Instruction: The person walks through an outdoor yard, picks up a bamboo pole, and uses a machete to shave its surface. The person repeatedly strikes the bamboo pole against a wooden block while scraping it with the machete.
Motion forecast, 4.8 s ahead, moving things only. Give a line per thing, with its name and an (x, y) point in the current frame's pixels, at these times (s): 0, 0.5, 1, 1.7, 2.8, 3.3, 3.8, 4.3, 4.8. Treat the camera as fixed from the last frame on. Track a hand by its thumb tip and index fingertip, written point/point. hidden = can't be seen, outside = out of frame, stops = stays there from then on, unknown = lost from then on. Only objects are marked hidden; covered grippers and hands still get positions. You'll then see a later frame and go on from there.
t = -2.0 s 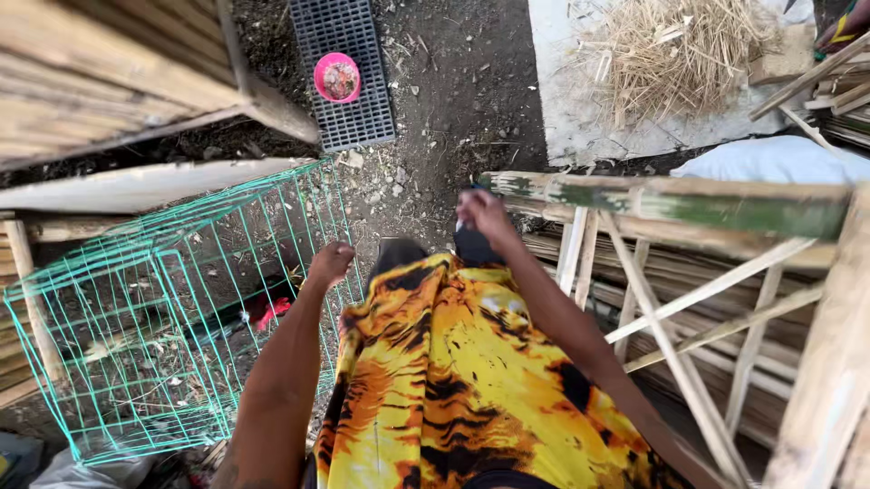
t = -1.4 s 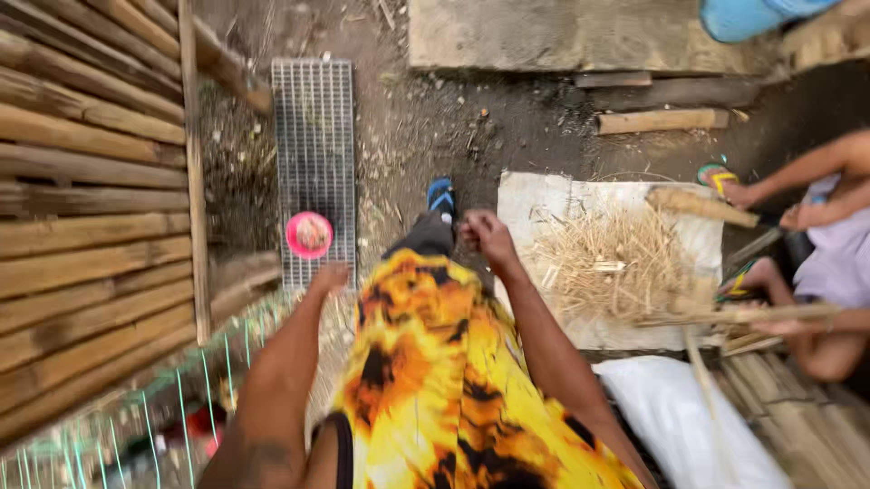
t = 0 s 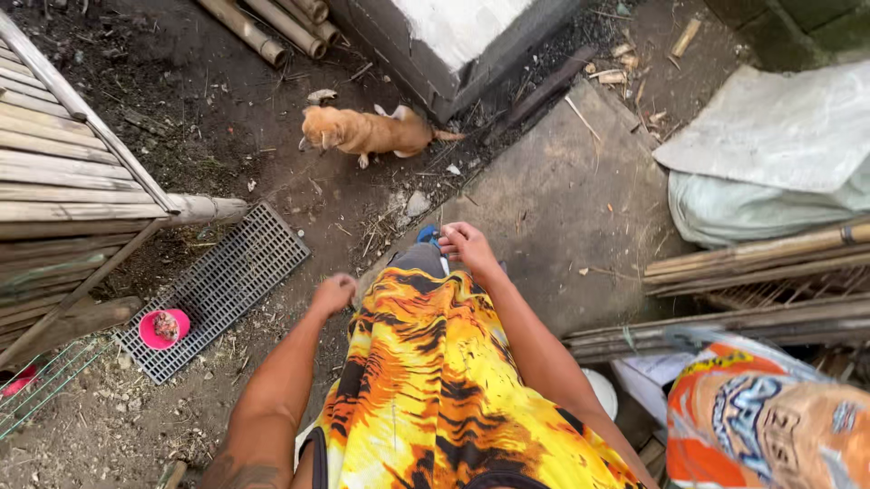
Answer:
left hand: (364, 276)/(362, 274) (383, 189)/(384, 192) (404, 206)/(403, 208) (359, 111)/(359, 117) outside outside (274, 28)/(239, 15) (302, 164)/(253, 142) (373, 276)/(320, 290)
right hand: (445, 222)/(438, 224) (465, 132)/(459, 139) (497, 91)/(489, 101) (472, 47)/(467, 59) outside outside outside outside outside

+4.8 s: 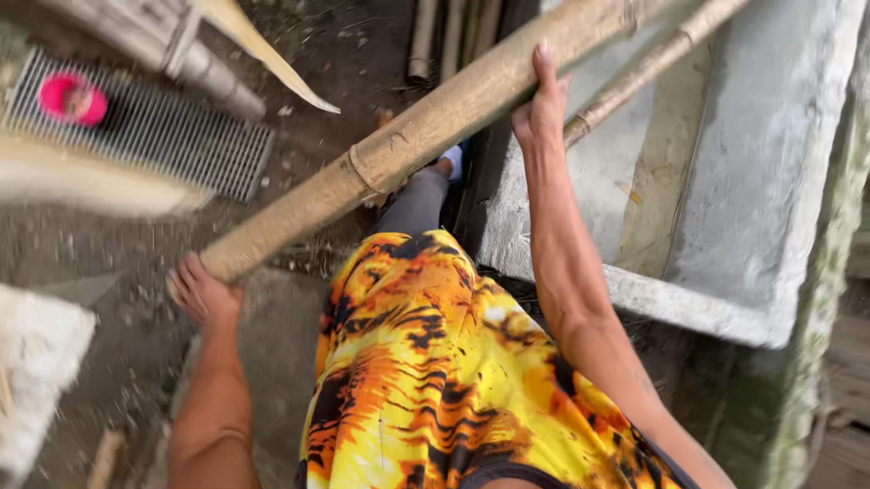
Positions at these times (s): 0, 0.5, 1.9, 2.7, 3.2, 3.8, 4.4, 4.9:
long green and tan bamboo pole: (489, 84) (282, 217) outside outside outside outside outside outside
left hand: (250, 275)/(189, 232) (16, 302)/outside outside outside unknown
right hand: (545, 38)/(565, 28) (530, 151)/(494, 121) outside outside outside outside outside outside

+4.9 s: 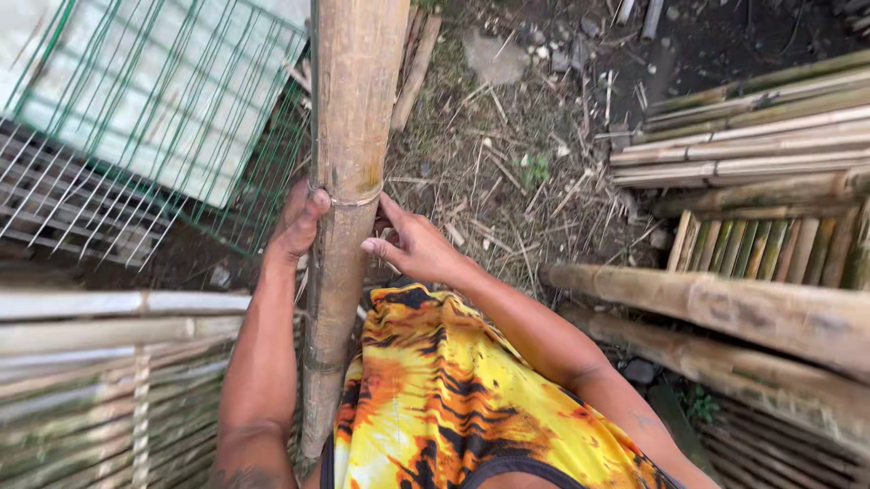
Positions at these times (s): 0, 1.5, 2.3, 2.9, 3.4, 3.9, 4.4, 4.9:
long green and tan bamboo pole: (348, 177) outside outside outside outside outside outside outside
left hand: (318, 205)/(343, 173) outside outside outside outside outside outside outside
right hand: (364, 247)/(372, 186) outside outside outside outside outside outside outside

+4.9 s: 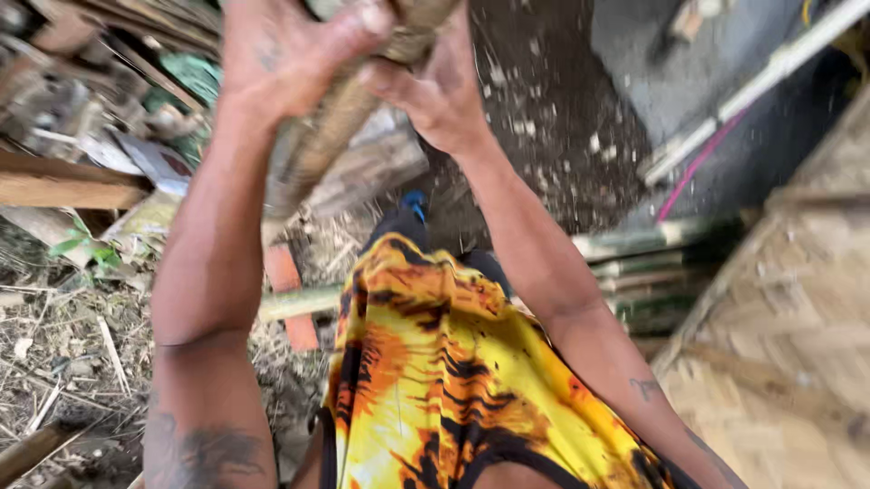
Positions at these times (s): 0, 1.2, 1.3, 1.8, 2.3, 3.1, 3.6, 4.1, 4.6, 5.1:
long green and tan bamboo pole: (381, 48) outside outside outside outside hidden outside outside outside outside
left hand: (388, 17)/outside outside outside outside unknown
right hand: (372, 87)/outside outside outside outside outside outside outside outside outside outside

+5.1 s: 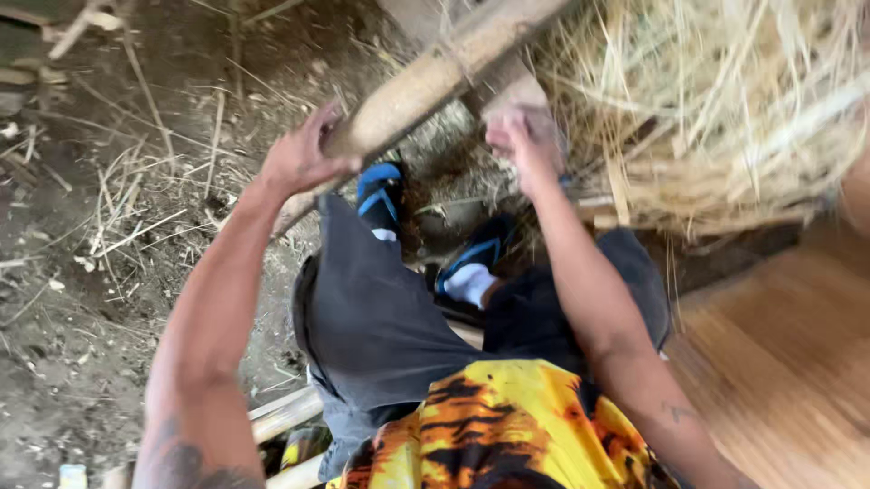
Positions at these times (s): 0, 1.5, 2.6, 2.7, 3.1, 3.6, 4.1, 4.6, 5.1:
long green and tan bamboo pole: (469, 52) (486, 70) (453, 72) (457, 68) (467, 57) (497, 34) (512, 22) (503, 30) (515, 34)
machete with blue handle: (574, 184) (574, 184) (688, 169) (726, 186) (856, 257) outside outside (801, 230) (666, 128)
left hand: (365, 168)/(336, 96) (415, 165)/(388, 123) (404, 167)/(365, 98) (406, 164)/(368, 93) (404, 164)/(366, 95) (403, 163)/(366, 94) (405, 161)/(370, 90) (407, 164)/(370, 94) (412, 170)/(375, 106)
right hand: (510, 117)/(507, 108) (498, 168)/(504, 172) (673, 193)/(672, 192) (716, 226)/(726, 216) (833, 281)/outside (832, 309)/(867, 294) (834, 333)/(861, 321) (859, 293)/outside (670, 169)/(661, 164)

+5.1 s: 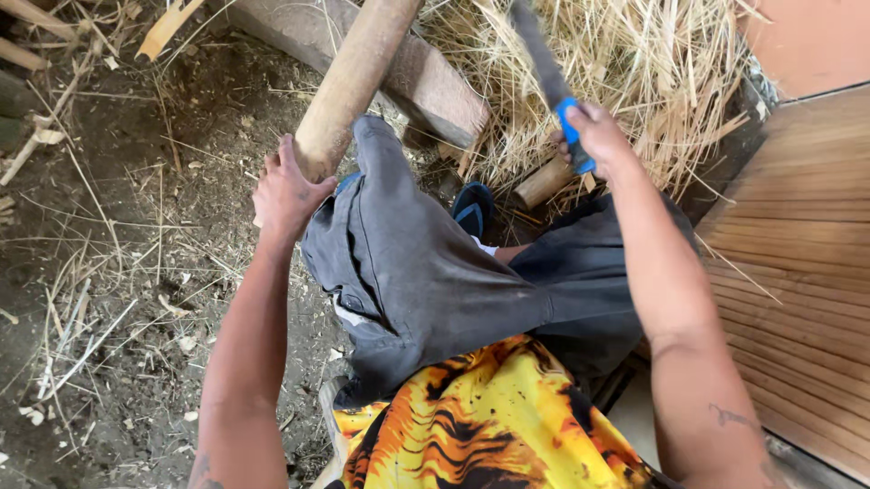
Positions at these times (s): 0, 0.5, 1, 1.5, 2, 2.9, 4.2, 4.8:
long green and tan bamboo pole: (377, 34) (378, 54) (401, 53) (394, 55) (386, 60) (383, 62) (379, 48) (373, 59)
machete with blue handle: (548, 75) (554, 69) (343, 143) (444, 37) (332, 98) (353, 100) (529, 19) (400, 41)
left hand: (337, 187)/(283, 135) (332, 220)/(268, 159) (334, 232)/(283, 183) (334, 228)/(285, 176) (314, 239)/(270, 188) (322, 240)/(272, 186) (311, 228)/(263, 174) (318, 219)/(272, 171)
right hand: (573, 108)/(566, 112) (557, 114)/(571, 93) (423, 140)/(430, 127) (475, 75)/(484, 68) (400, 137)/(416, 116) (423, 136)/(450, 119) (531, 57)/(541, 58) (419, 84)/(444, 87)

